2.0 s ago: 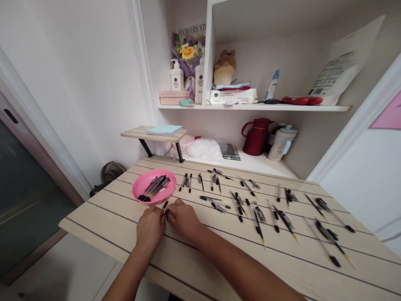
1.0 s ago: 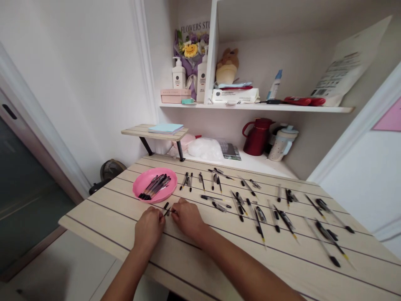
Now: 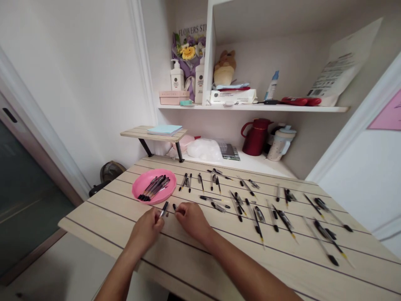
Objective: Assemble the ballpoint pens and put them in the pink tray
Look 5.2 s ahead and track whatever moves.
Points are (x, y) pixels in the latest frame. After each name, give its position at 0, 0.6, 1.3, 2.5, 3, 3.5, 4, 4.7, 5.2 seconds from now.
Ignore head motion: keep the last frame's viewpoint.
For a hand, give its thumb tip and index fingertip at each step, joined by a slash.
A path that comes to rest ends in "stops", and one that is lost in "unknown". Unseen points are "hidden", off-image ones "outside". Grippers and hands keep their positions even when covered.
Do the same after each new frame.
clear pen barrel with black ends: (162, 213) (166, 216) (167, 218) (156, 212) (160, 213) (174, 205) (186, 181) (187, 184) (187, 184)
thin black ink refill: (180, 212) (191, 198) (202, 185) hidden hidden hidden hidden hidden hidden
small metal pen tip: (167, 215) (167, 215) (167, 215) (167, 215) (175, 203) (183, 189) (196, 172) (195, 178) (195, 178)
left hand: (161, 219)/(161, 222) (176, 215)/(173, 217) (176, 217)/(175, 218) (161, 212)/(160, 209) (163, 214)/(163, 212) (174, 211)/(175, 210) (186, 185)/(188, 184) (187, 187)/(190, 186) (188, 188)/(190, 187)
right hand: (178, 214)/(176, 218) (196, 187)/(197, 191) (208, 181)/(208, 184) (173, 210)/(173, 213) (175, 211)/(170, 210) (183, 190)/(183, 188) (195, 172)/(195, 170) (195, 176)/(197, 178) (195, 177)/(196, 178)

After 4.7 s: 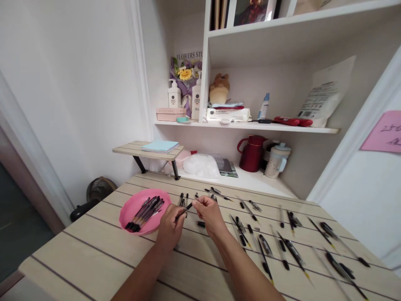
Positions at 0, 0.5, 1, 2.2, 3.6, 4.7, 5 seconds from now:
clear pen cap with black clip: (175, 248) (175, 248) (175, 248) (205, 193) (189, 199) hidden hidden
left hand: (184, 214)/(186, 213) (185, 215)/(187, 214) (184, 216)/(186, 215) (181, 214)/(185, 207) (178, 212)/(179, 208) (207, 229)/(214, 229) (206, 228)/(212, 226)
right hand: (193, 201)/(195, 203) (193, 203)/(194, 203) (193, 203)/(194, 205) (202, 198)/(203, 194) (195, 202)/(197, 193) (231, 234)/(226, 236) (228, 238)/(224, 238)

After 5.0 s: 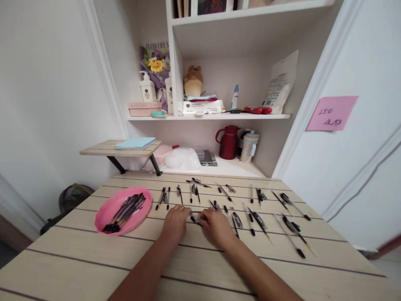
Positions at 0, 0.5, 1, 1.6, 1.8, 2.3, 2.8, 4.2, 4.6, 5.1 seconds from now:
clear pen barrel with black ends: (195, 213) (195, 213) (194, 214) (179, 200) (174, 198) (172, 202) (172, 202) (176, 207) (187, 212) (175, 213)
thin black ink refill: hidden hidden hidden hidden hidden (193, 206) (189, 202) (208, 189) (191, 200) hidden
small metal pen tip: hidden hidden hidden (190, 214) (190, 214) (190, 214) (190, 214) (190, 214) (190, 210) (190, 204)
left hand: (185, 217)/(192, 214) (186, 217)/(190, 218) (185, 217)/(187, 220) (179, 207)/(181, 204) (177, 205)/(178, 202) (171, 201)/(172, 199) (171, 201)/(172, 199) (186, 208)/(184, 207) (193, 214)/(195, 215) (175, 200)/(180, 196)
right hand: (205, 222)/(202, 223) (205, 219)/(202, 220) (206, 202)/(204, 204) (200, 211)/(196, 211) (200, 211)/(197, 212) (199, 210)/(191, 208) (196, 209)/(192, 209) (201, 194)/(204, 193) (195, 197)/(194, 194) (192, 211)/(190, 214)

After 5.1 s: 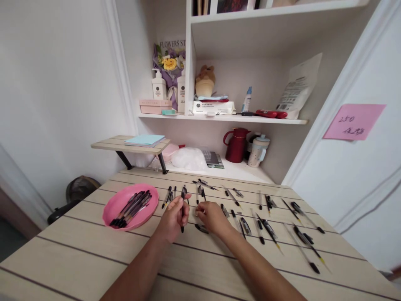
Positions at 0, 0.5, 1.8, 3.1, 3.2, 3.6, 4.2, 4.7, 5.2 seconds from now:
clear pen barrel with black ends: (183, 213) (185, 208) (187, 208) (187, 206) (188, 205) (188, 205) (186, 208) (184, 202) (191, 207)
small metal pen tip: (197, 205) (197, 200) (195, 203) (196, 203) (195, 204) (197, 200) (194, 203) (190, 196) (199, 200)
clear pen cap with black clip: (201, 228) (201, 228) (201, 228) (201, 228) (201, 228) (201, 228) (201, 228) (199, 225) (207, 190)
left hand: (184, 200)/(189, 196) (191, 205)/(191, 199) (198, 209)/(200, 209) (195, 210)/(199, 207) (195, 210)/(198, 206) (194, 209)/(193, 204) (190, 209)/(190, 209) (188, 204)/(189, 200) (193, 208)/(197, 206)
right hand: (199, 212)/(197, 215) (199, 204)/(196, 204) (196, 202)/(197, 203) (196, 202)/(198, 202) (195, 203)/(197, 201) (196, 203)/(194, 199) (194, 204)/(195, 205) (203, 230)/(201, 227) (207, 190)/(209, 188)

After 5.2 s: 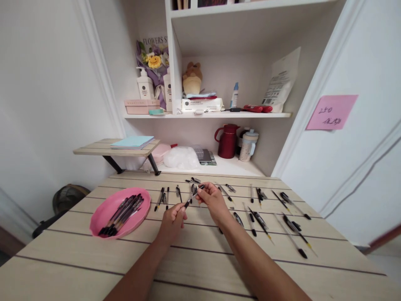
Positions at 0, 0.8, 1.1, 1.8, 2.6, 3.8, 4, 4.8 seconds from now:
clear pen barrel with black ends: (183, 208) (185, 208) (185, 208) (176, 201) (132, 212) hidden hidden hidden
clear pen cap with black clip: (198, 189) (193, 199) (193, 199) (184, 196) hidden hidden hidden hidden
clear pen barrel with black ends: hidden hidden hidden hidden (219, 221) (207, 222) (208, 220) (201, 218)
thin black ink refill: hidden hidden hidden hidden (219, 211) (219, 211) (219, 211) (225, 193)
left hand: (185, 209)/(189, 206) (186, 212)/(189, 214) (187, 212)/(190, 213) (172, 206)/(173, 203) (167, 210)/(168, 209) (210, 218)/(208, 209) (208, 216)/(209, 213) (205, 211)/(207, 207)
right hand: (198, 189)/(200, 187) (191, 199)/(191, 198) (190, 198)/(191, 198) (196, 200)/(195, 193) (242, 209)/(240, 213) (239, 222)/(238, 227) (234, 215)/(233, 220) (225, 208)/(224, 209)

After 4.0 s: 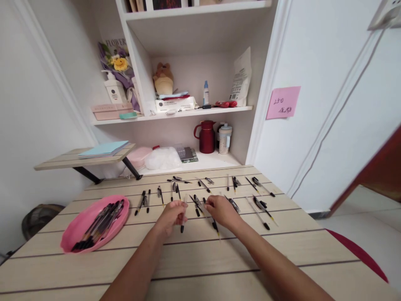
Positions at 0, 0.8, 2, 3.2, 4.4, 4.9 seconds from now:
clear pen barrel with black ends: (184, 215) (177, 214) (178, 214) (178, 210) (173, 207) (175, 207)
thin black ink refill: (197, 205) (201, 187) (202, 183) (190, 187) (177, 195) (181, 195)
small metal pen tip: hidden hidden (189, 206) (189, 206) (187, 203) (184, 187)
left hand: (185, 211)/(186, 209) (181, 208)/(184, 203) (183, 208)/(186, 205) (181, 206)/(184, 204) (176, 202)/(179, 198) (178, 203)/(181, 200)
right hand: (208, 206)/(208, 210) (201, 201)/(201, 202) (202, 189)/(200, 187) (186, 190)/(188, 190) (192, 201)/(188, 203) (188, 190)/(185, 190)

